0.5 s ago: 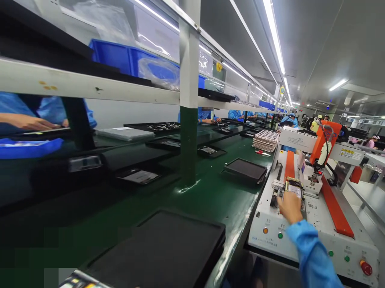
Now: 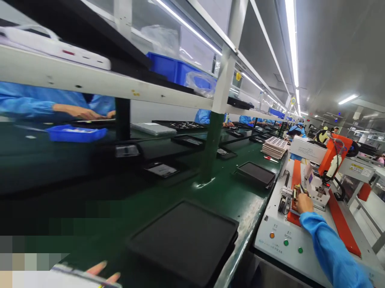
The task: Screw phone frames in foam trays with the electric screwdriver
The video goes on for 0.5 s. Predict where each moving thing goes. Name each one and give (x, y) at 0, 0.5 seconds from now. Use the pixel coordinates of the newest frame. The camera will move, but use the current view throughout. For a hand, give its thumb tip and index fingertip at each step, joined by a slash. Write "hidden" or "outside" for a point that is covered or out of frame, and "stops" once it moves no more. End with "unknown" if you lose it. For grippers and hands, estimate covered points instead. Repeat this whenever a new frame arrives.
phone with black screen and yellow tab: (297, 197) (229, 212)
right hand: (296, 198)/(299, 199) (246, 226)/(239, 218)

